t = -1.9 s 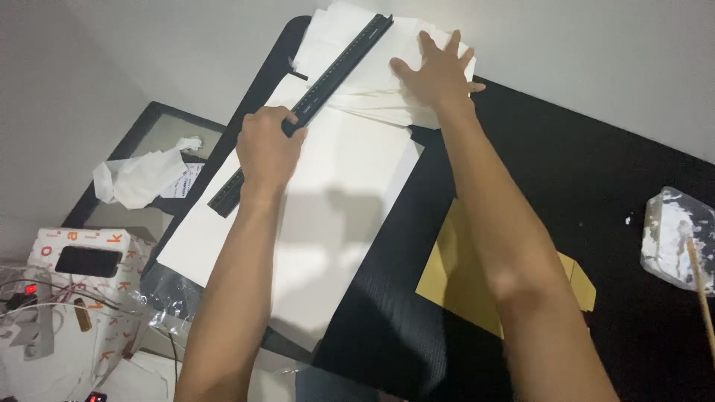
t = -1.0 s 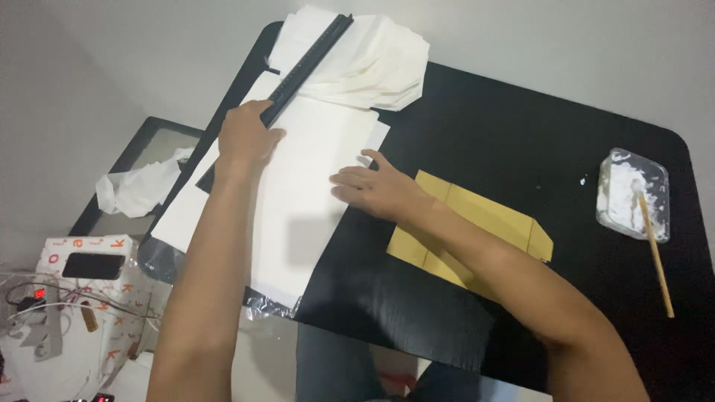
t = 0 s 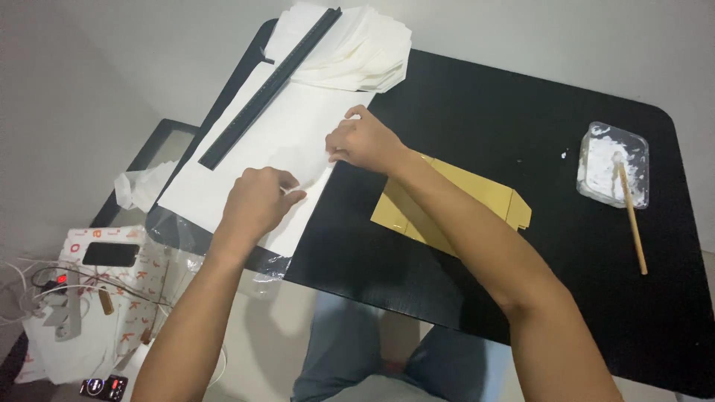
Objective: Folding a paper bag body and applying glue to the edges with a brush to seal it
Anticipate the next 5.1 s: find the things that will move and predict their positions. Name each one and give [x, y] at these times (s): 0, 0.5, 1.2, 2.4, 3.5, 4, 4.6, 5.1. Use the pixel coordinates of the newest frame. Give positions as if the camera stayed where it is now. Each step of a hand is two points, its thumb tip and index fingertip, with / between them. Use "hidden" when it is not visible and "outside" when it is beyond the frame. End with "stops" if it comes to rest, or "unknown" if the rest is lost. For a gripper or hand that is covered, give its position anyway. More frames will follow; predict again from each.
white paper sheet: hidden [335, 215] [335, 215] [335, 215] [320, 193] [414, 193] [509, 245] [511, 256]
yellow-brown cardboard template: [451, 205] [451, 205] [451, 205] [451, 205] [451, 205] [451, 205] [425, 185] [430, 180]
left hand: [296, 197]/[293, 187] [291, 193]/[291, 192] [290, 198]/[285, 194] [239, 164]/[231, 184] [239, 172]/[234, 162] [316, 185]/[313, 172] [416, 184]/[409, 169] [433, 169]/[402, 129]
right hand: [330, 159]/[333, 153] [353, 164]/[347, 142] [384, 182]/[382, 156] [449, 209]/[475, 161] [369, 217]/[354, 197] [456, 243]/[446, 215] [570, 293]/[567, 284] [558, 329]/[558, 317]

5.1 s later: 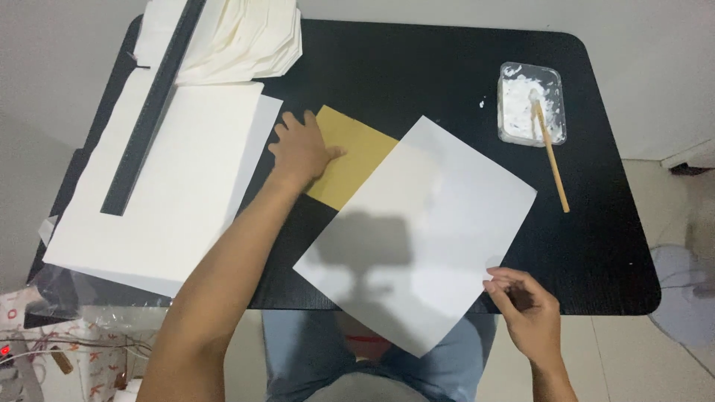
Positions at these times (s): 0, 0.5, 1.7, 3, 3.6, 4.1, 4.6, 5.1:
white paper sheet: [417, 232] [412, 222] [384, 209] [385, 198] stops
yellow-brown cardboard template: [352, 159] [321, 90] [412, 116] [383, 150] [378, 153] stops
left hand: [346, 149]/[305, 111] [293, 54]/[256, 33] [346, 208]/[335, 175] [326, 162]/[334, 149] [323, 160]/[334, 144] [326, 164]/[333, 142] [332, 169]/[349, 143] [325, 165]/[335, 139]
right hand: [490, 286]/[489, 274] [477, 288]/[476, 266] [464, 133]/[474, 107] [437, 167]/[437, 163] [431, 174]/[430, 165] [429, 170]/[430, 152] [411, 171]/[426, 133] [414, 166]/[427, 139]

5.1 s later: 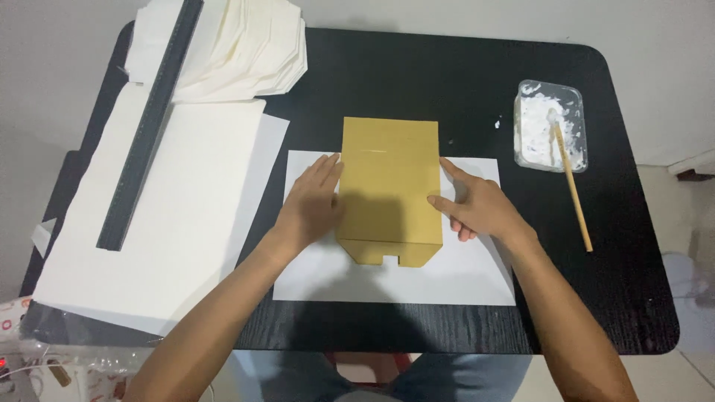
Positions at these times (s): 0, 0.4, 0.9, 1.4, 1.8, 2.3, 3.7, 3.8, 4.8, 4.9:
left hand: [333, 195]/[342, 165] [341, 200]/[339, 169] [281, 170]/[251, 138] [294, 172]/[269, 139] [337, 194]/[343, 172] [337, 191]/[341, 171] [344, 192]/[345, 176] [344, 193]/[345, 176] [347, 190]/[348, 168] [344, 190]/[345, 168]
right hand: [429, 202]/[441, 169] [434, 194]/[445, 166] [437, 198]/[443, 170] [437, 198]/[446, 169] [441, 197]/[445, 174] [441, 188]/[444, 172] [451, 191]/[445, 193] [450, 189]/[443, 186] stops

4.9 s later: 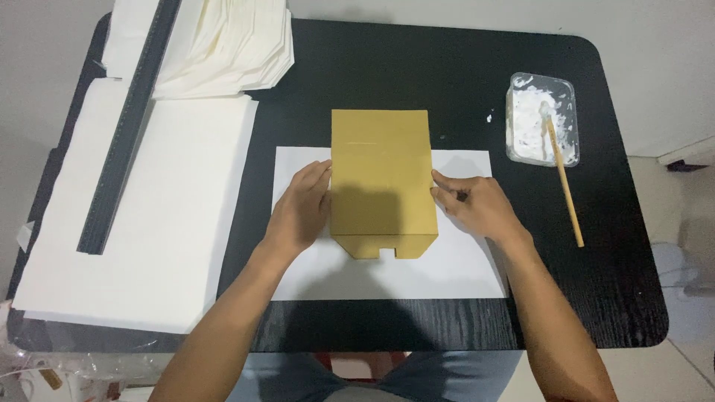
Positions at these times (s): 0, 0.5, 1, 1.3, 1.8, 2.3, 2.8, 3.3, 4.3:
left hand: [332, 189]/[333, 166] [330, 189]/[333, 166] [330, 192]/[332, 166] [319, 194]/[325, 181] [325, 198]/[331, 192] [327, 198]/[331, 192] [329, 200]/[331, 191] [329, 202]/[333, 194] [302, 196]/[302, 215]

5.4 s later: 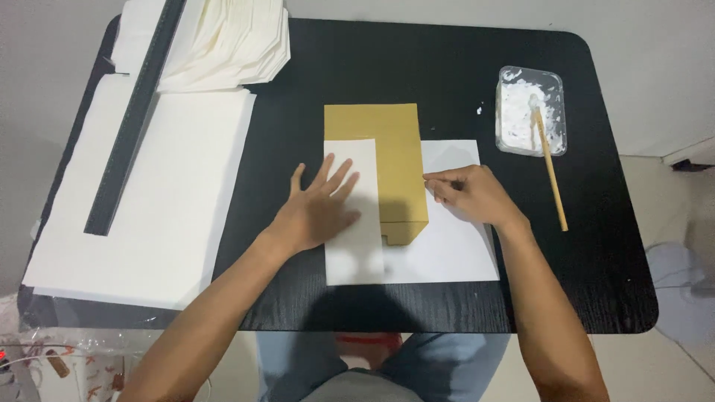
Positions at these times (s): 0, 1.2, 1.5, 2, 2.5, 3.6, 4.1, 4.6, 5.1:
white paper sheet: [391, 212] [388, 215] [386, 217] [388, 216] [389, 215] [377, 215] [379, 214] [378, 214] [374, 218]
left hand: [358, 215]/[357, 177] [331, 275]/[335, 246] [318, 348]/[340, 319] [352, 198]/[359, 185] [348, 200]/[356, 185] [349, 206]/[369, 191] [348, 205]/[367, 195] stops
right hand: [434, 182]/[427, 179] [368, 204]/[365, 178] [375, 206]/[366, 181] [413, 178]/[417, 145] [455, 198]/[500, 156] [364, 253]/[372, 227] [398, 195]/[391, 179] [417, 241]/[456, 177] [374, 288]/[376, 240]

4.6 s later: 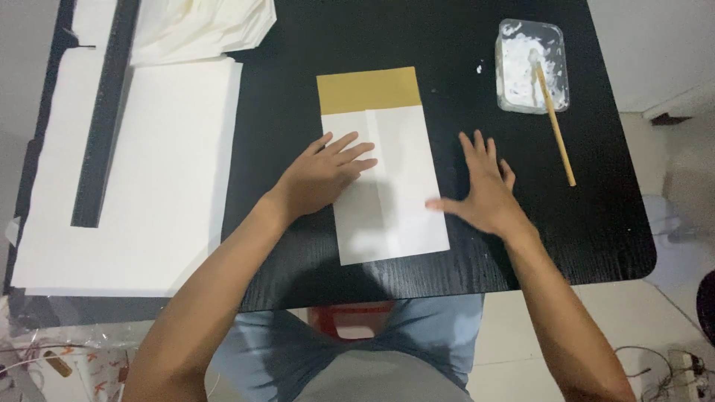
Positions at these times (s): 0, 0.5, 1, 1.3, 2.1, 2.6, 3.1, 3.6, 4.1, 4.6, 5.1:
white paper sheet: [383, 183] [382, 187] [382, 186] [382, 187] [382, 187] [378, 192] [370, 214] [388, 210] stops
yellow-brown cardboard template: [370, 93] [370, 93] [370, 93] [370, 93] [370, 93] [363, 101] [333, 126] [344, 169] stops
wooden glue brush: [553, 118] [553, 118] [553, 118] [553, 118] [553, 118] [553, 118] [553, 118] [553, 118] [585, 99] [621, 78] [615, 82]
left hand: [352, 174]/[369, 165] [355, 176]/[371, 166] [357, 177]/[373, 167] [357, 178]/[373, 166] [353, 177]/[374, 170] [348, 183]/[371, 174] [336, 212]/[357, 181] [340, 204]/[344, 192] [408, 144]/[408, 149] [391, 137]/[414, 136] [387, 144]/[417, 133]
right hand: [427, 207]/[462, 139] [391, 257]/[389, 208] [364, 335]/[339, 272] [418, 175]/[408, 159] [425, 181]/[442, 123] [418, 284]/[411, 226] [442, 254]/[439, 251] [572, 212]/[593, 203] [587, 100]/[581, 96] [627, 69]/[609, 67] [611, 72]/[603, 76]

